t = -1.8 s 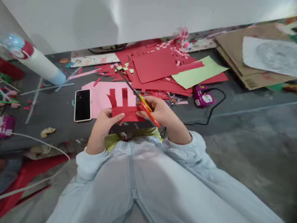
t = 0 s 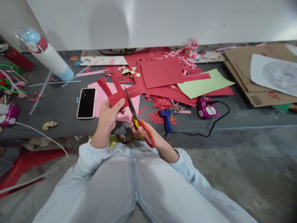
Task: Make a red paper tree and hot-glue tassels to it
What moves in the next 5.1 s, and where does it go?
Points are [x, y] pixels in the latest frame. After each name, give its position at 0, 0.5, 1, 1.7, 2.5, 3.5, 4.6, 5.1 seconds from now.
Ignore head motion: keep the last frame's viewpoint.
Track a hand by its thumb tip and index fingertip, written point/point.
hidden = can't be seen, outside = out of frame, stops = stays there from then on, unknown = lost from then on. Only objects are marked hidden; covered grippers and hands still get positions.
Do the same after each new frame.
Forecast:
red paper cutout: [118, 98] [117, 99] [117, 100] [117, 100] [118, 101] [116, 103] [132, 117] [133, 120]
red and yellow scissors: [135, 115] [134, 116] [134, 117] [134, 117] [134, 118] [135, 119] [165, 101] [160, 99]
left hand: [127, 99]/[123, 101] [127, 100]/[123, 103] [127, 100]/[123, 104] [127, 100]/[123, 105] [127, 102]/[122, 104] [127, 103]/[121, 106] [137, 121]/[131, 122] [137, 127]/[138, 125]
right hand: [137, 128]/[131, 128] [137, 128]/[130, 130] [138, 128]/[132, 130] [137, 129]/[134, 131] [137, 128]/[137, 132] [137, 131]/[136, 134] [152, 110]/[157, 112] [143, 115]/[153, 110]

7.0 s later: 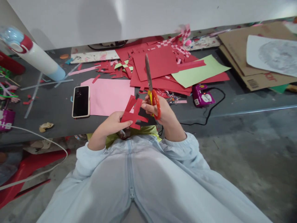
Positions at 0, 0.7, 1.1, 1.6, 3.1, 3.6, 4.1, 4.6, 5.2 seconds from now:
red paper cutout: [130, 117] [135, 121] [134, 122] [126, 116] [123, 106] stops
red and yellow scissors: [151, 90] [147, 88] [149, 87] [148, 90] [131, 111] [130, 114] [129, 114] stops
left hand: [135, 123]/[136, 121] [137, 120]/[135, 122] [136, 118]/[134, 121] [125, 107]/[120, 110] [119, 96]/[116, 101] [120, 97]/[117, 103] [117, 97]/[115, 103] stops
right hand: [139, 107]/[146, 100] [135, 107]/[142, 100] [135, 104]/[143, 99] [141, 98]/[144, 102] [131, 127]/[127, 124] [130, 124]/[126, 123] [128, 125]/[125, 124] [128, 122]/[125, 123] [127, 121]/[126, 124]

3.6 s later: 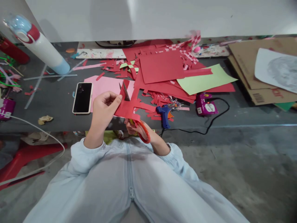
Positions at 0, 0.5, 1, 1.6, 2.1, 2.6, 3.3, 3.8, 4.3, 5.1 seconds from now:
red and yellow scissors: [131, 115] [130, 115] [128, 114] [128, 114] [128, 114] [128, 115] [128, 115] [129, 115] [131, 114] [149, 97]
right hand: [130, 126]/[126, 124] [128, 126]/[125, 125] [128, 124]/[125, 124] [128, 122]/[126, 125] [127, 123]/[128, 126] [126, 122]/[130, 128] [124, 124]/[129, 129] [128, 124]/[129, 126] [130, 120]/[131, 126] [144, 103]/[142, 109]

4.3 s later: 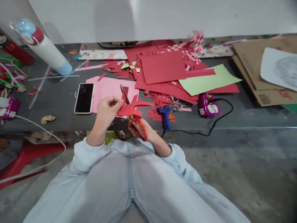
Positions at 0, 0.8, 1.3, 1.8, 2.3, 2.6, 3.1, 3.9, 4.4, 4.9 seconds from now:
red paper cutout: [128, 109] [124, 110] [128, 113] [122, 109] [128, 110] [128, 109] [123, 104] [109, 88] [114, 92] [116, 94]
red and yellow scissors: [131, 114] [150, 97] [147, 88] [149, 91] [148, 89] [149, 88] [149, 86] [133, 108] stops
left hand: [125, 102]/[121, 106] [121, 98]/[118, 100] [131, 110]/[129, 112] [129, 108]/[124, 107] [134, 116]/[130, 109] [131, 113]/[127, 112] [130, 105]/[124, 106] [118, 86]/[114, 92] [124, 90]/[119, 95] [126, 92]/[122, 96]
right hand: [130, 120]/[131, 126] [144, 103]/[143, 110] [130, 105]/[141, 101] [138, 102]/[144, 104] [133, 103]/[143, 101] [132, 102]/[144, 99] [133, 97]/[144, 97] [132, 125]/[129, 122] [131, 120]/[128, 121] [130, 115]/[129, 118]

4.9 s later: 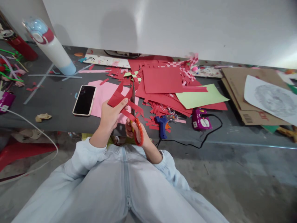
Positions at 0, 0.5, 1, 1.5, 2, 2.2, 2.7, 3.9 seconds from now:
red paper cutout: [120, 100] [120, 101] [119, 102] [118, 102] [118, 102] [117, 102] [118, 104] [117, 138]
red and yellow scissors: [133, 115] [132, 113] [131, 113] [131, 114] [131, 114] [131, 114] [131, 114] [139, 121]
left hand: [130, 99]/[125, 102] [131, 99]/[125, 103] [128, 100]/[125, 103] [128, 100]/[124, 104] [128, 100]/[124, 105] [127, 101]/[123, 105] [127, 103]/[124, 106] [114, 134]/[114, 122]
right hand: [131, 121]/[129, 123] [130, 119]/[127, 124] [129, 119]/[128, 124] [130, 119]/[128, 124] [130, 119]/[130, 126] [130, 119]/[131, 128] [130, 120]/[130, 126] [124, 143]/[133, 133]

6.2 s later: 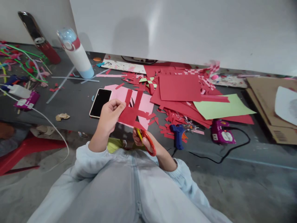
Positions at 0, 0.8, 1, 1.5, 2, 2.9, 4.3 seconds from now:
red and yellow scissors: [137, 123] [140, 121] [140, 121] [139, 122] [135, 124] [131, 124] [136, 120]
left hand: [129, 104]/[123, 109] [131, 106]/[127, 111] [131, 106]/[128, 111] [131, 106]/[127, 111] [128, 108]/[124, 113] [124, 110]/[121, 114] [126, 108]/[122, 112]
right hand: [143, 138]/[134, 135] [136, 132]/[135, 133] [136, 132]/[136, 135] [135, 132]/[136, 135] [133, 132]/[134, 137] [129, 131]/[131, 140] [132, 128]/[130, 131]

